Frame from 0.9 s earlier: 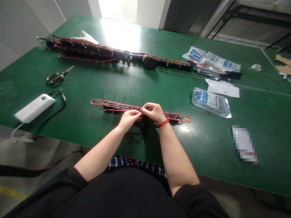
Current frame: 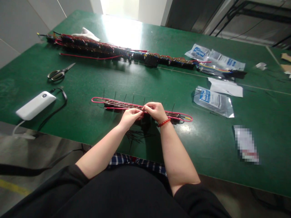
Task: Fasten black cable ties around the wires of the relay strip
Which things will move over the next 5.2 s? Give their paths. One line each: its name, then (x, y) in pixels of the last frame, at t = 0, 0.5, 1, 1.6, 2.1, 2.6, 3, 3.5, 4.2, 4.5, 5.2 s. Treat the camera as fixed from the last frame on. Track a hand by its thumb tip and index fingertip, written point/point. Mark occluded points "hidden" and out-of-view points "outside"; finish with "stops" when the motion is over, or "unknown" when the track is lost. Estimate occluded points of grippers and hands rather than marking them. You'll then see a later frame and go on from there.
left hand: (145, 111)/(143, 113) (145, 111)/(143, 113) (144, 111)/(142, 112) (143, 111)/(141, 111) (144, 111)/(141, 113) (144, 111)/(141, 112) (144, 110)/(141, 112) (144, 111)/(141, 112) (145, 110)/(142, 111) (144, 111)/(142, 111) (137, 112)/(137, 111)

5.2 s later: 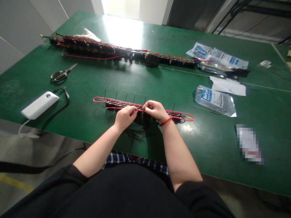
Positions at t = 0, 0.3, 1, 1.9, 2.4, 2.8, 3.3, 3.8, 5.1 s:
left hand: (138, 112)/(138, 111) (135, 112)/(136, 109) (134, 108)/(138, 104) stops
right hand: (145, 109)/(144, 109) (145, 108)/(145, 109) (147, 114)/(146, 115) (143, 118)/(143, 119) (147, 115)/(146, 116) (151, 114)/(150, 115) (152, 111)/(152, 112) stops

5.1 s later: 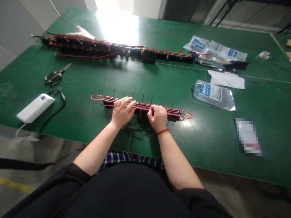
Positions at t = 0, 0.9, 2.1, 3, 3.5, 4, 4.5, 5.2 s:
left hand: (135, 108)/(137, 102) (144, 110)/(145, 109) (143, 109)/(144, 110) (140, 110)/(142, 111) (139, 110)/(140, 111) (139, 111)/(140, 111) stops
right hand: (151, 110)/(150, 111) (151, 110)/(150, 111) (147, 110)/(145, 112) (144, 113)/(144, 110) (141, 110)/(140, 110) stops

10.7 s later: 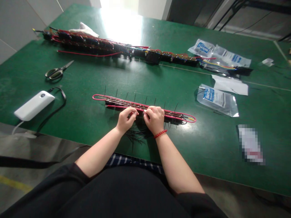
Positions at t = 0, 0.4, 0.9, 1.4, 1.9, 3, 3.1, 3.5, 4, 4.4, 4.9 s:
short black relay strip with looped red wires: (144, 110) (145, 110) (149, 111) (155, 111) (156, 111) (155, 111) (154, 111) (155, 111) (154, 113) stops
left hand: (136, 111)/(137, 114) (129, 106)/(130, 106) (122, 111)/(127, 107) (124, 111)/(131, 109) (124, 110)/(131, 109) (126, 111)/(131, 109) (128, 111)/(130, 110) (134, 112)/(137, 105) (139, 112)/(138, 105) (142, 113)/(140, 106) (142, 113)/(140, 106)
right hand: (145, 112)/(145, 114) (145, 112)/(145, 114) (151, 112)/(152, 114) (157, 107)/(160, 116) (157, 107)/(160, 115) (149, 109)/(151, 104) (149, 109)/(151, 104) (148, 110)/(150, 106) (146, 113)/(149, 108) stops

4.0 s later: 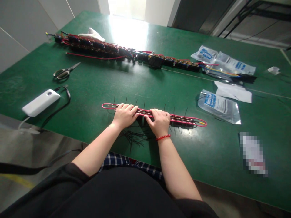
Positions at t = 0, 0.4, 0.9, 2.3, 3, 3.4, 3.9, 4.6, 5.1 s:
right hand: (145, 115)/(149, 110) (145, 115)/(148, 110) (145, 115)/(148, 110) (130, 133)/(128, 129) (143, 133)/(145, 127) (144, 138)/(142, 130) (150, 137)/(151, 128) (147, 137)/(146, 131) (147, 137)/(146, 131)

